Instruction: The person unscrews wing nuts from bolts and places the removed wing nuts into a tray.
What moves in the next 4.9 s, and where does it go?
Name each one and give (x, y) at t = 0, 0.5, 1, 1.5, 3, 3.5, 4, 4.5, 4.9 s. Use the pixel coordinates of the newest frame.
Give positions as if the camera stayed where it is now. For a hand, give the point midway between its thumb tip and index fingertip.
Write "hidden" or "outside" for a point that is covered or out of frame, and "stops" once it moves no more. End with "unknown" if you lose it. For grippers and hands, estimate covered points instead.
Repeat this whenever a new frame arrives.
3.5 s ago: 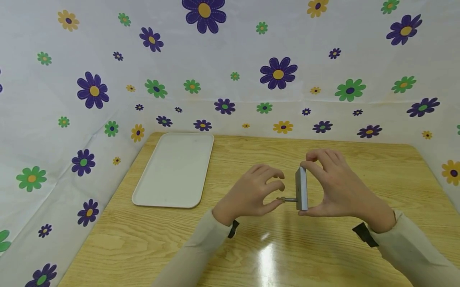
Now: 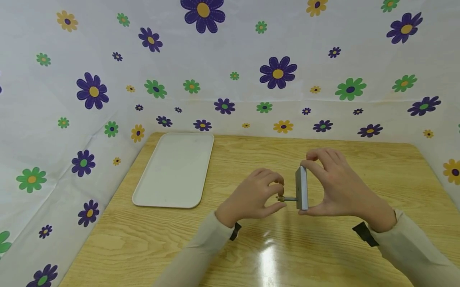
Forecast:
left hand: (272, 196) (270, 189) (271, 198) (269, 188) (271, 195) (272, 198) (271, 196) (271, 192) (269, 187)

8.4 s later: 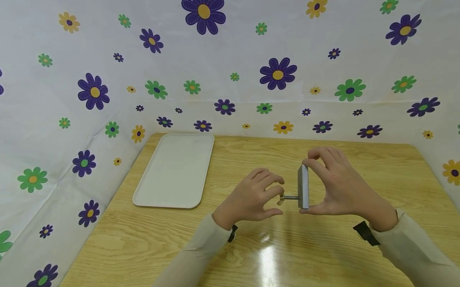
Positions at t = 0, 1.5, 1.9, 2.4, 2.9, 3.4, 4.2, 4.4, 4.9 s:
left hand: (272, 198) (272, 194) (273, 190) (273, 192) (274, 191) (276, 190) (273, 196) stops

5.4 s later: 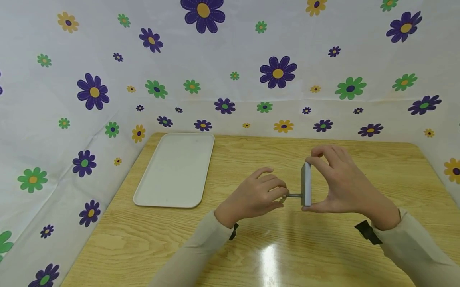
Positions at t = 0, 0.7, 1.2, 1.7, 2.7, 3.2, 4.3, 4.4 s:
left hand: (274, 195) (275, 189) (274, 187) (274, 196) (273, 191) (274, 190) (271, 187) (271, 187)

